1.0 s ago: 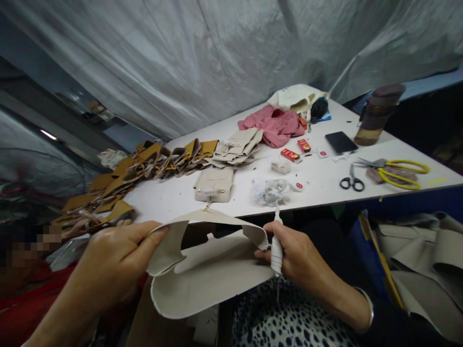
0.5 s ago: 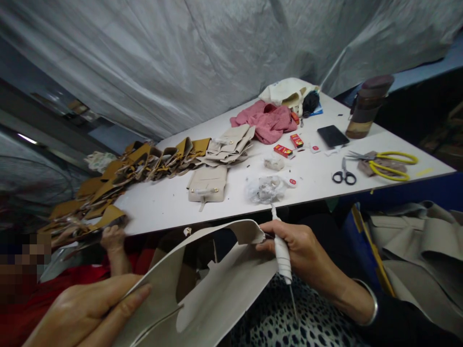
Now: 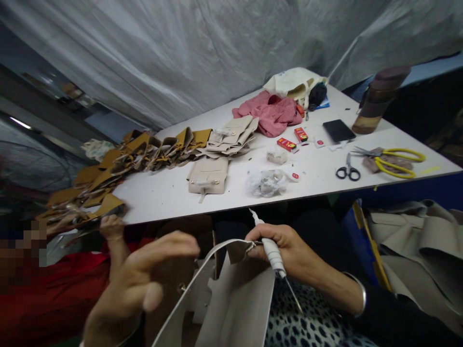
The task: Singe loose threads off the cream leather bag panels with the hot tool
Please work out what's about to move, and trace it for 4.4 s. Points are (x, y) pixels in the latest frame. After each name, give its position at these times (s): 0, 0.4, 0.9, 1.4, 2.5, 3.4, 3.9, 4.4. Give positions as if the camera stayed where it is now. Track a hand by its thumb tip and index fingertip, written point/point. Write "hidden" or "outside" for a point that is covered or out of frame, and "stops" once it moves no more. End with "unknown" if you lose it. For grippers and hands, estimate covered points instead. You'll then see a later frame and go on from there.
white-wrapped pointed tool: (272, 253) (269, 238) (277, 216) (297, 181) (287, 187) (289, 202) (298, 176) (278, 174)
cream leather bag: (224, 299) (238, 277) (241, 254) (252, 242) (249, 255) (254, 257) (249, 251) (241, 253)
right hand: (245, 252)/(245, 253) (251, 230)/(253, 236) (263, 209)/(260, 202) (279, 177)/(279, 178) (275, 187)/(273, 197) (272, 207)/(273, 216) (283, 176)/(282, 179) (267, 175)/(272, 179)

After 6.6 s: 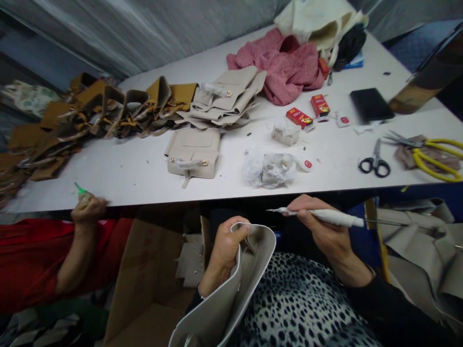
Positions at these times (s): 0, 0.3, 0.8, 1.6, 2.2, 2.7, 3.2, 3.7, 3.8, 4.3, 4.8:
white-wrapped pointed tool: (331, 217) (336, 223) (323, 239) (239, 227) (241, 223) (237, 223) (242, 228) (234, 262) (230, 273) (243, 245) (298, 215)
cream leather bag: (233, 289) (233, 299) (208, 237) (202, 259) (202, 250) (200, 250) (198, 254) (189, 283) (181, 311) (201, 304) (163, 281)
left hand: (255, 226)/(249, 229) (254, 232)/(249, 234) (161, 234)/(159, 234) (177, 284)/(175, 286) (176, 273)/(173, 279) (172, 270)/(170, 276) (170, 272)/(167, 278) (154, 288)/(140, 303) (153, 290)/(146, 278) (226, 241)/(233, 224) (157, 201)/(162, 211)
right hand: (295, 212)/(289, 213) (302, 212)/(293, 208) (291, 223)/(289, 218) (229, 230)/(231, 221) (232, 224)/(234, 220) (235, 228)/(231, 226) (227, 228)/(235, 230) (214, 260)/(225, 263) (208, 271)/(221, 274) (228, 235)/(230, 241) (275, 202)/(267, 185)

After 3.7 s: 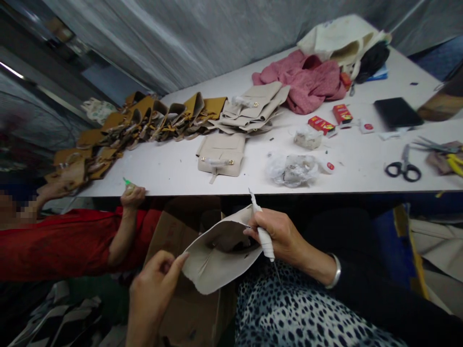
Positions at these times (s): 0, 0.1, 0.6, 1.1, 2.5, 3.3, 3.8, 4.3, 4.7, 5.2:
white-wrapped pointed tool: (263, 236) (261, 243) (271, 224) (323, 200) (338, 172) (318, 183) (319, 188) (342, 167) (316, 165) (319, 174)
cream leather bag: (222, 253) (222, 264) (235, 268) (202, 248) (281, 245) (289, 250) (293, 251) (284, 244) (280, 244) (275, 246)
left hand: (192, 255)/(180, 267) (198, 249)/(190, 242) (255, 221)/(262, 207) (201, 184)/(201, 194) (281, 209)/(277, 213) (294, 213)/(290, 215) (306, 225)/(300, 224) (283, 204)/(277, 209) (280, 203)/(274, 207) (274, 202)/(269, 206)
right hand: (247, 232)/(256, 237) (243, 239)/(253, 243) (258, 215)/(259, 220) (302, 188)/(293, 175) (311, 167)/(309, 170) (302, 187)/(299, 200) (306, 194)/(306, 209) (319, 163)/(316, 167) (301, 164)/(302, 169) (300, 168)/(300, 170)

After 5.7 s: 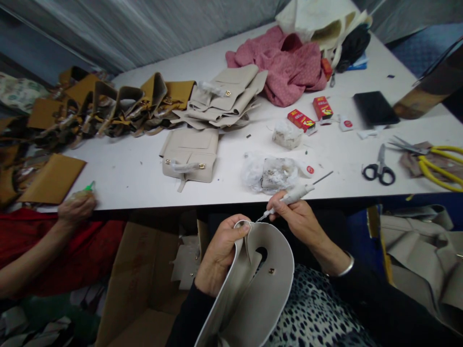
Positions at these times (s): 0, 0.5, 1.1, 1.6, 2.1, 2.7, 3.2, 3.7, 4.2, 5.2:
white-wrapped pointed tool: (292, 197) (287, 203) (289, 253) (296, 234) (288, 243) (309, 258) hidden outside (447, 319) (313, 174)
cream leather bag: (251, 284) (251, 287) (245, 287) (250, 296) (257, 312) (277, 346) hidden outside outside hidden
left hand: (253, 227)/(249, 227) (254, 228)/(249, 227) (250, 225)/(246, 226) (253, 231)/(248, 230) (260, 241)/(255, 237) (285, 264)/(277, 252) (290, 313)/(307, 273) (288, 270)/(289, 271) (238, 215)/(240, 217) (232, 172)/(233, 178)
right hand: (273, 199)/(269, 210) (266, 208)/(264, 217) (262, 242)/(255, 238) (273, 218)/(268, 220) (265, 234)/(266, 234) (274, 262)/(281, 244) unknown

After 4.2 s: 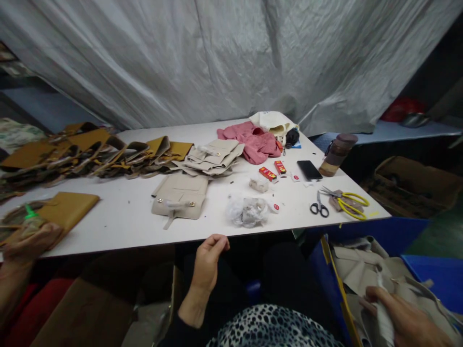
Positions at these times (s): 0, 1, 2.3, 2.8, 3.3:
white-wrapped pointed tool: (384, 318) (279, 210) (271, 218) (274, 217) (277, 211)
left hand: (224, 239)/(225, 243) (218, 210)/(219, 215) stops
right hand: (371, 300)/(362, 292) (272, 205)/(274, 202) (264, 212)/(262, 212) (264, 211)/(264, 209) (269, 209)/(268, 205)

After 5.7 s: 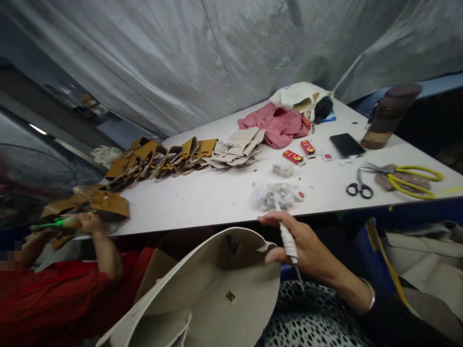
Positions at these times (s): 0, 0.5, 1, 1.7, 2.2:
white-wrapped pointed tool: (288, 242) (300, 274) (303, 278) (283, 253) (287, 235)
cream leather bag: (206, 294) (224, 300) (255, 320) (255, 288) (261, 264)
right hand: (265, 260)/(264, 222) (271, 273)/(276, 258) (271, 279)/(272, 275) (262, 241)/(265, 248) (271, 226)/(265, 222)

